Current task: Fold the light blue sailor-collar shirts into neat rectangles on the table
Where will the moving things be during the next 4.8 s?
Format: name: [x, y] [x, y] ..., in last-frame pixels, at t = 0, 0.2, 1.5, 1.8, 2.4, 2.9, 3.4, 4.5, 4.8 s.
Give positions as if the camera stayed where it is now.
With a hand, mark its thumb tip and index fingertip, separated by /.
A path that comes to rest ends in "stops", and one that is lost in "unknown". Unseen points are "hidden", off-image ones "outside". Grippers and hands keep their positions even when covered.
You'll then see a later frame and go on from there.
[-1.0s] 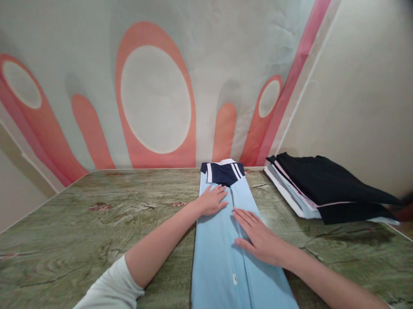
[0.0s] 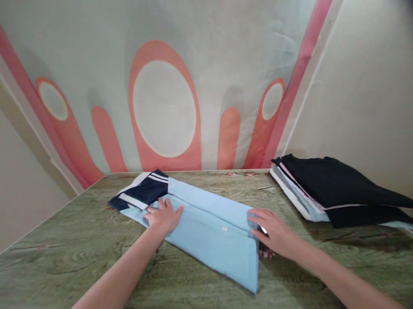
left hand: [183, 206]/[169, 201] [176, 205]/[164, 203] [188, 199]/[194, 189] [188, 199]/[194, 197] [191, 200]/[194, 198] [195, 202]/[198, 201] [187, 194]/[189, 190] [195, 202]/[198, 195] [196, 205]/[196, 194]
right hand: [254, 232]/[248, 222] [261, 216]/[255, 212] [254, 201]/[247, 200] [253, 205]/[243, 200] [255, 204]/[247, 200] [253, 207]/[242, 205] [236, 200]/[227, 193] [236, 206]/[238, 193] [232, 213]/[230, 198]

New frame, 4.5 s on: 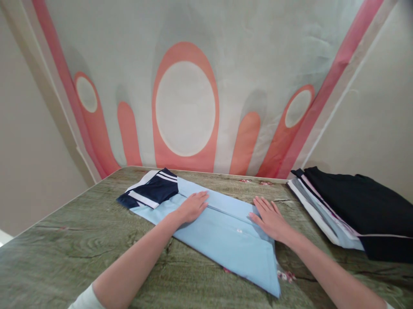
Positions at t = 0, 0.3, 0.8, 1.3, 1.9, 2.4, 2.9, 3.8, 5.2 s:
light blue shirt with navy and white trim: [206, 221] [207, 222] [209, 222] [224, 230] [225, 230] [226, 231] [237, 238] [205, 210] [229, 237]
left hand: [208, 204]/[211, 197] [208, 207]/[209, 196] [190, 194]/[184, 185] [205, 196]/[200, 186] [246, 308]/[253, 282] [257, 295]/[255, 288] [259, 275]/[272, 282] [177, 196]/[165, 182] [201, 186]/[202, 187]
right hand: [250, 214]/[252, 200] [245, 221]/[243, 205] [252, 216]/[249, 210] [280, 232]/[281, 230] [280, 234]/[267, 220] [283, 241]/[278, 242] unknown

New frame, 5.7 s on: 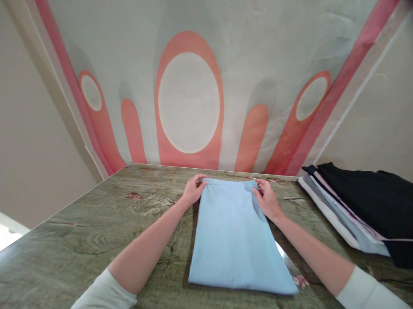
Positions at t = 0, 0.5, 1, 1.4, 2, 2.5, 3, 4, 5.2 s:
light blue shirt with navy and white trim: [234, 230] [233, 228] [232, 228] [233, 228] [233, 228] [233, 226] [234, 224] [232, 217] [229, 210]
left hand: [207, 183]/[207, 178] [206, 184]/[206, 180] [206, 183]/[206, 178] [207, 186]/[206, 178] [204, 185]/[206, 179] [251, 263]/[254, 234] unknown
right hand: [254, 188]/[255, 181] [253, 187]/[254, 181] [253, 186]/[254, 183] [253, 186]/[254, 183] [255, 185]/[255, 182] [262, 185]/[261, 182] [244, 203]/[240, 190] [269, 184]/[265, 182] [249, 196]/[248, 185]

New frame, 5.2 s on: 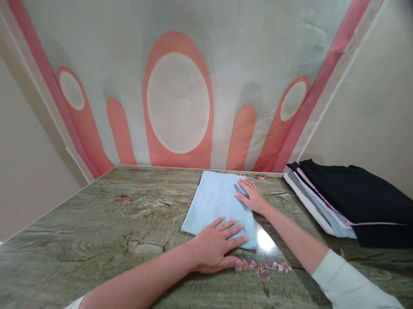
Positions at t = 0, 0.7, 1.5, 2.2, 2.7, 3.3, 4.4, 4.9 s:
light blue shirt with navy and white trim: [221, 208] [222, 203] [220, 202] [221, 204] [227, 196] [228, 199] [209, 231] [179, 251]
right hand: [239, 193]/[238, 183] [240, 188]/[240, 181] [216, 176]/[219, 174] [215, 177]/[219, 176] [223, 171]/[227, 170] [228, 181]/[232, 179] [218, 304]/[194, 292] [247, 216]/[241, 207]

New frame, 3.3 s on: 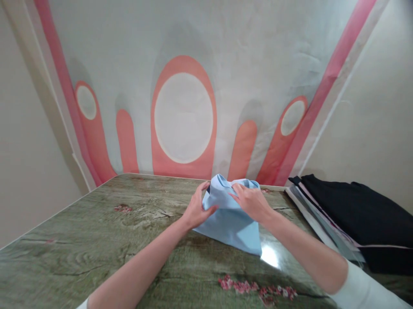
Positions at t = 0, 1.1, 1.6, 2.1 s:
light blue shirt with navy and white trim: [231, 213] [212, 248] [178, 268] [195, 245]
left hand: [215, 204]/[208, 184] [171, 263]/[176, 280] unknown
right hand: [231, 194]/[235, 192] outside [250, 232]/[244, 223] [268, 200]/[268, 204]

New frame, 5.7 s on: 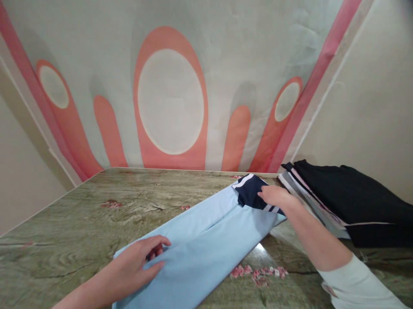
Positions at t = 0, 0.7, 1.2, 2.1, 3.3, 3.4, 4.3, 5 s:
light blue shirt with navy and white trim: [206, 240] [218, 234] [219, 230] [223, 224] [221, 229] [220, 229] [215, 231] [215, 235]
left hand: [162, 262]/[170, 248] outside/[201, 307] [215, 190]/[214, 182] [220, 182]/[221, 179] [226, 187]/[229, 181] [225, 187]/[227, 181] [205, 184]/[206, 176] [202, 186]/[203, 179]
right hand: [256, 192]/[260, 192] [243, 178]/[243, 174] [265, 179]/[265, 174] [259, 173]/[257, 172] [242, 189]/[243, 181] [245, 186]/[248, 179] [237, 221]/[234, 206] outside

